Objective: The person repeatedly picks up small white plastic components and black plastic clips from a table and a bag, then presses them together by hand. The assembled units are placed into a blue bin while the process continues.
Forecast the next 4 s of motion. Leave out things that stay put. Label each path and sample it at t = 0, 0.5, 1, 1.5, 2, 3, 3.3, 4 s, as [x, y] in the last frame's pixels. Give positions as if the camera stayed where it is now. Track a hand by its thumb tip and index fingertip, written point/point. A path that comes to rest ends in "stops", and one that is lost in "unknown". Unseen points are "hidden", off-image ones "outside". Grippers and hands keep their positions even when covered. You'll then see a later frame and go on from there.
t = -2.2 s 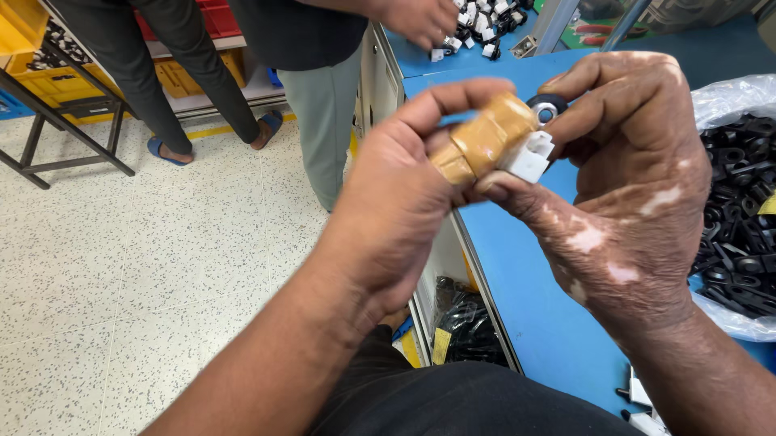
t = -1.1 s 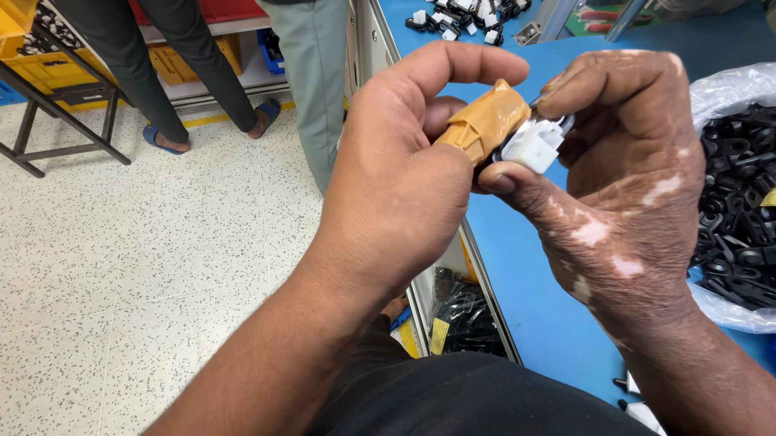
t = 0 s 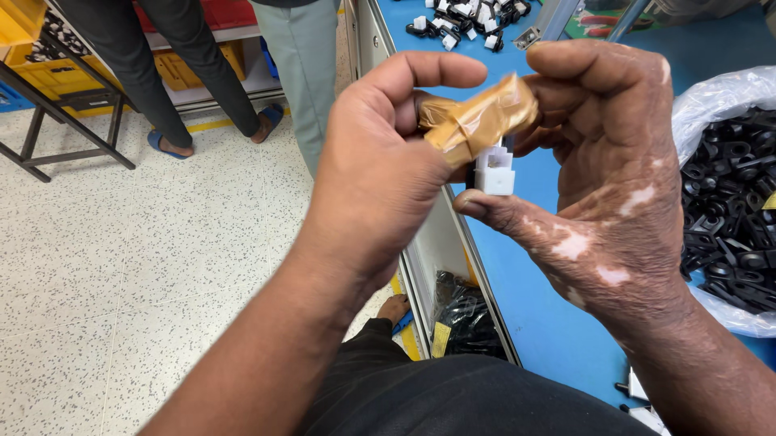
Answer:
white plastic component: [495, 172] [546, 131] [738, 195] outside hidden hidden hidden hidden
black plastic clip: [474, 170] [527, 107] [714, 167] hidden hidden hidden hidden hidden
white plastic component: hidden hidden hidden outside outside [546, 162] [497, 153] [674, 198]
black plastic clip: hidden hidden hidden hidden [745, 250] [516, 178] [475, 147] [638, 203]
left hand: [496, 117]/[489, 64] [453, 106]/[492, 47] [627, 126]/[668, 134] [674, 253]/[718, 251] [761, 272]/[769, 255] [506, 149]/[519, 169] [458, 149]/[481, 158] [613, 191]/[639, 183]
right hand: [462, 213]/[550, 72] [510, 168]/[604, 46] [663, 212]/[764, 153] outside outside [536, 184]/[559, 156] [498, 170]/[496, 135] [661, 228]/[677, 187]

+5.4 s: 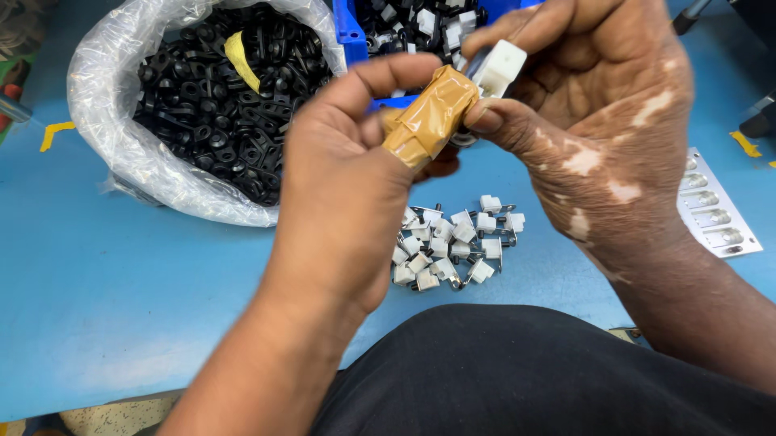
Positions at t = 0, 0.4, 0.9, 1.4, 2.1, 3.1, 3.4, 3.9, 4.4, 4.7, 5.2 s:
white plastic component: [498, 68] [523, 72] [498, 58] [442, 120] [425, 141] hidden hidden hidden hidden hidden hidden
black plastic clip: [468, 103] [470, 101] [442, 64] [420, 126] [413, 130] hidden hidden hidden hidden hidden hidden
white plastic component: [490, 203] [490, 203] [490, 203] [490, 203] [490, 203] [473, 170] [350, 181] [229, 217] [352, 173] [417, 153] [411, 137]
black plastic clip: hidden hidden hidden hidden hidden [312, 143] [343, 202] [255, 244] [337, 200] [393, 190] [386, 181]
left hand: [457, 94]/[456, 46] [432, 97]/[421, 43] [421, 67]/[406, 3] [393, 113]/[393, 43] [409, 143]/[402, 114] [291, 163]/[288, 160] [322, 176]/[324, 160] [234, 269]/[223, 223] [334, 235]/[313, 194] [384, 209]/[387, 164] [371, 165]/[370, 141]
right hand: [475, 105]/[524, 25] [470, 98]/[520, 37] [452, 73]/[468, 51] [423, 139]/[463, 80] [403, 169]/[442, 108] [453, 184]/[464, 170] [344, 201]/[339, 171] [237, 234]/[227, 209] [353, 147]/[342, 159] [434, 134]/[411, 146] [413, 153]/[421, 118]

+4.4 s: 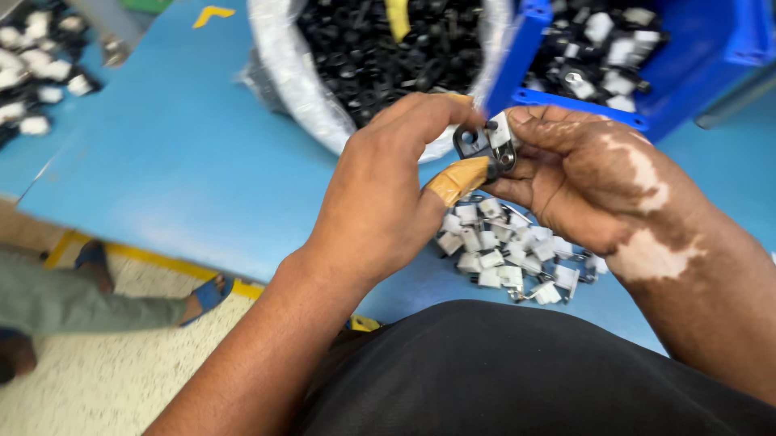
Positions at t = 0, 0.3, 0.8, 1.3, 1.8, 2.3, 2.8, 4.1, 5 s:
white plastic component: [498, 131] [565, 136] [596, 106] [615, 80] [623, 72] [639, 68] [668, 65] outside [632, 245]
black plastic clip: [480, 148] [544, 157] [526, 152] [549, 106] [607, 135] [573, 133] [603, 119] [694, 148] [602, 218]
left hand: [475, 174]/[477, 128] [525, 171]/[550, 131] [522, 130]/[526, 109] [507, 125]/[544, 121] [573, 123]/[595, 66] [558, 114]/[557, 76] [599, 85]/[587, 58] [712, 81]/[715, 17] [593, 170]/[590, 165]
right hand: [512, 107]/[492, 116] [590, 126]/[558, 130] [582, 129]/[608, 97] [598, 113]/[619, 71] [616, 96]/[620, 64] [600, 121]/[644, 58] [618, 95]/[671, 55] [724, 129]/outside [608, 272]/[605, 220]

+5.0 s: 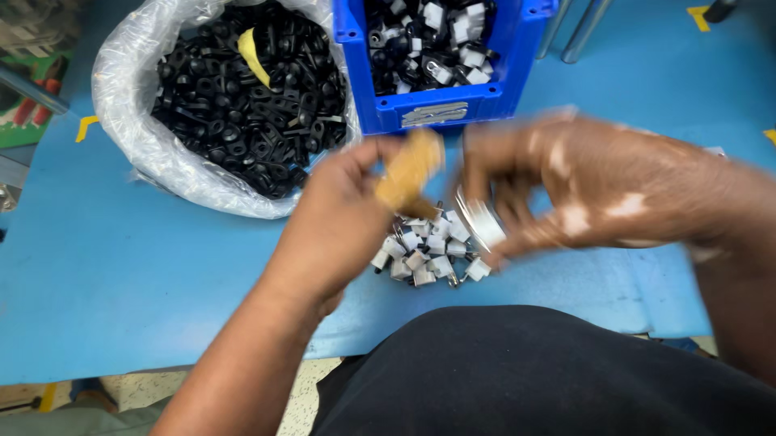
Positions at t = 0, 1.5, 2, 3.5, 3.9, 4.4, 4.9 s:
white plastic component: hidden [418, 130] [396, 119] [276, 172] [255, 168] [335, 125] [442, 102]
black plastic clip: hidden [404, 159] [371, 145] [286, 227] [239, 196] [285, 133] [397, 73]
left hand: [424, 172]/[429, 163] [380, 171]/[391, 130] [341, 123]/[389, 130] [262, 178]/[194, 91] [180, 194]/[145, 140] [245, 160]/[177, 73] [366, 72]/[340, 27]
right hand: [479, 255]/[463, 206] [420, 158]/[419, 101] [418, 129]/[397, 91] [264, 219]/[293, 134] [239, 207]/[264, 128] [243, 154]/[282, 114] [403, 114]/[427, 61]

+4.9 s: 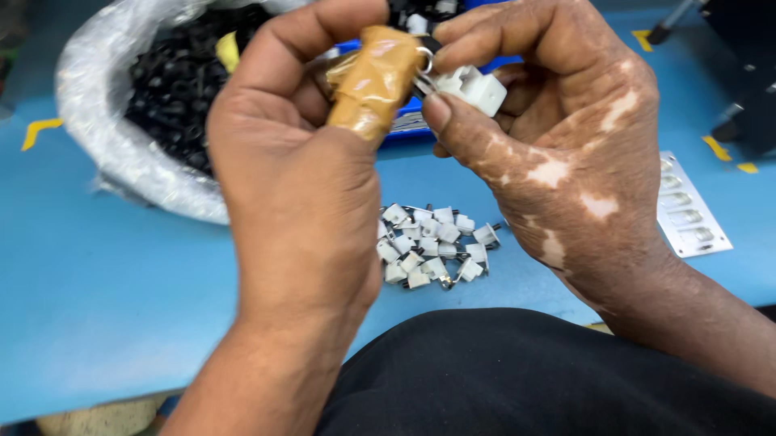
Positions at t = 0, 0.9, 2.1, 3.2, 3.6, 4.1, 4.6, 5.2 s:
white plastic component: [473, 92] [493, 134] hidden hidden hidden hidden hidden hidden
black plastic clip: [426, 63] [504, 81] hidden hidden hidden hidden hidden hidden
white plastic component: hidden hidden [504, 196] [503, 182] [505, 181] [531, 181] [562, 178] [530, 176]
left hand: [392, 62]/[366, 15] [461, 117]/[464, 54] [287, 141]/[293, 95] [286, 25]/outside [287, 78]/[284, 40] [288, 72]/[268, 36] [267, 64]/[267, 33] [225, 38]/[212, 11]
right hand: [433, 104]/[458, 50] [456, 173]/[531, 100] [504, 210]/[502, 191] [506, 188]/[502, 178] [508, 190]/[501, 180] [536, 190]/[526, 180] [569, 191]/[554, 180] [536, 175]/[525, 173]

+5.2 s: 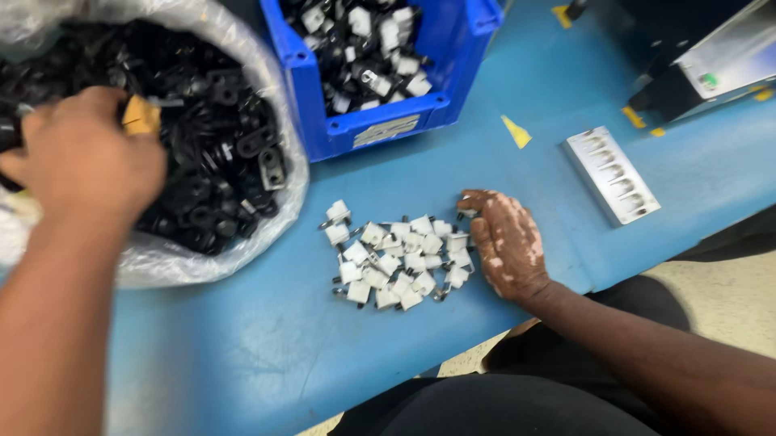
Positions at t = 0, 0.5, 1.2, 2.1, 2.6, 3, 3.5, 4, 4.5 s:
white plastic component: [468, 211] [436, 213] [409, 217] [439, 213] [409, 198] [427, 197] [432, 195] [450, 154] [437, 147]
black plastic clip: hidden hidden hidden [30, 191] [375, 209] [395, 224] [379, 192] [439, 208] [438, 174]
left hand: [98, 119]/[73, 92] [110, 148]/[91, 122] [100, 168]/[78, 131] [66, 203]/[54, 177] [339, 213]/[359, 199] [363, 221]/[384, 184] [364, 186]/[401, 191] [407, 179]/[396, 155] [383, 201]/[377, 147]
right hand: [473, 213]/[464, 205] [434, 217]/[430, 203] [443, 203]/[436, 183] [438, 213]/[430, 202] [400, 217]/[394, 175] [425, 216]/[429, 172] [444, 218]/[444, 171] [473, 178]/[478, 155] [468, 174]/[501, 131]

